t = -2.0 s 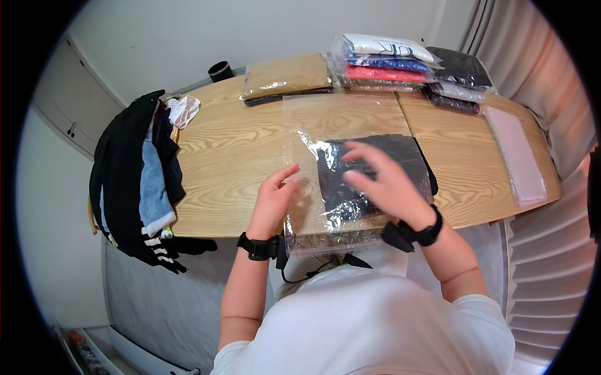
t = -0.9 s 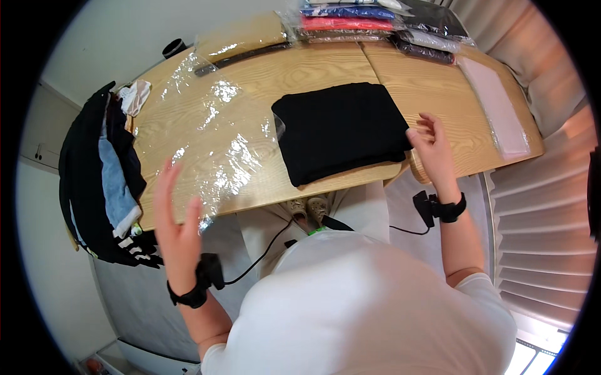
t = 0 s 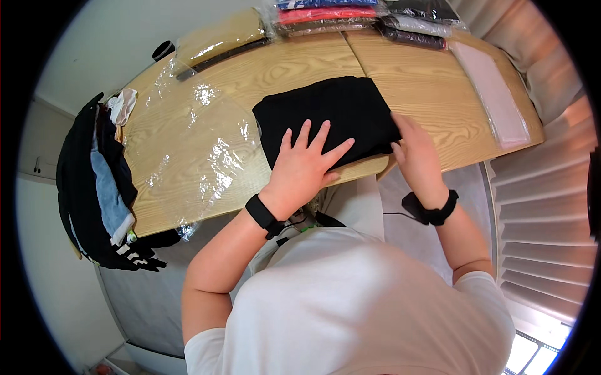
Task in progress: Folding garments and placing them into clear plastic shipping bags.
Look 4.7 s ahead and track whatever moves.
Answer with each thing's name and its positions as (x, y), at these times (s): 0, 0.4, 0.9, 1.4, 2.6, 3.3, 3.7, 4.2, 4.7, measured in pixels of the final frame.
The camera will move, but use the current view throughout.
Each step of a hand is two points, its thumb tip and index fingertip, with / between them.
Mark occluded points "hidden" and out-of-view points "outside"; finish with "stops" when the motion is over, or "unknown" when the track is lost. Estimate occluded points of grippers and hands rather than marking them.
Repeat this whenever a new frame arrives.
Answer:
clear plastic bag: (195, 142) (195, 142) (195, 142) (195, 142) (187, 135) (184, 122) (167, 125) (181, 122) (175, 120)
folded black garment: (327, 122) (334, 133) (355, 157) (390, 131) (321, 150) (265, 195) (257, 197) (259, 195) (267, 188)
left hand: (330, 169)/(351, 139) (329, 187)/(358, 154) (356, 204)/(380, 186) (269, 223)/(264, 191) (228, 203)/(210, 180) (203, 189)/(182, 161) (205, 193)/(176, 170) (203, 203)/(176, 175) (199, 214)/(186, 182)
right hand: (395, 145)/(396, 122) (389, 180)/(388, 175) (401, 170)/(381, 162) (433, 147)/(419, 129) (375, 154)/(350, 133) (274, 158)/(262, 168) (260, 166)/(248, 165) (266, 172)/(250, 158) (258, 153)/(252, 165)

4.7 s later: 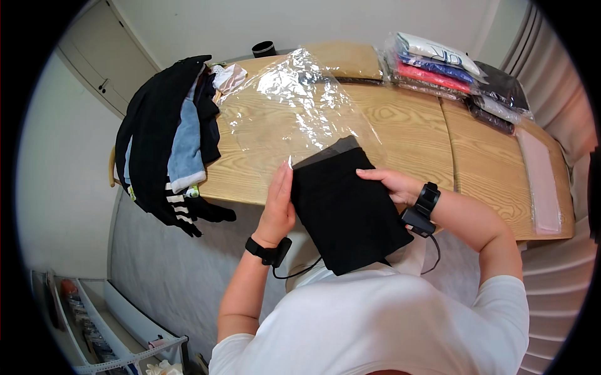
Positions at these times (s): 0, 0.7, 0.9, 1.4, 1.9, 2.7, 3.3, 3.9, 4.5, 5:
clear plastic bag: (299, 112) (294, 116) (303, 113) (325, 114) (328, 127) (331, 147) (336, 152) (349, 152) (368, 157) (352, 158)
folded black garment: (349, 204) (333, 181) (333, 191) (349, 171) (344, 161) (342, 169) (346, 169) (357, 148) (358, 135) (336, 129)
left hand: (281, 201)/(291, 166) (290, 219)/(313, 196) (284, 211)/(305, 191) (301, 214)/(323, 203) (309, 213)/(323, 204) (302, 218)/(291, 211) (296, 205)/(295, 215) (324, 206)/(324, 222) (353, 219)/(351, 235) (336, 233)/(332, 247)
right hand: (358, 172)/(345, 180) (354, 147)/(341, 153) (351, 160)/(342, 163) (380, 146)/(364, 149) (375, 140)/(360, 142) (365, 161)/(363, 149) (361, 181)/(363, 166) (373, 155)/(377, 148) (370, 144)/(371, 139) (331, 143)/(323, 144)

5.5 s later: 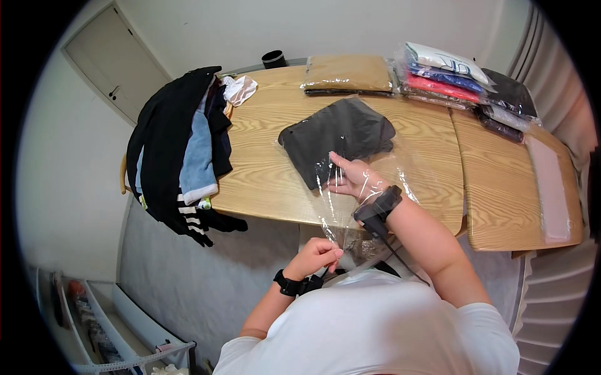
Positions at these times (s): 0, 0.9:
clear plastic bag: (352, 171) (352, 186)
left hand: (341, 253)/(335, 266) (284, 188)/(292, 206)
right hand: (331, 155)/(326, 167) (420, 139)/(417, 150)

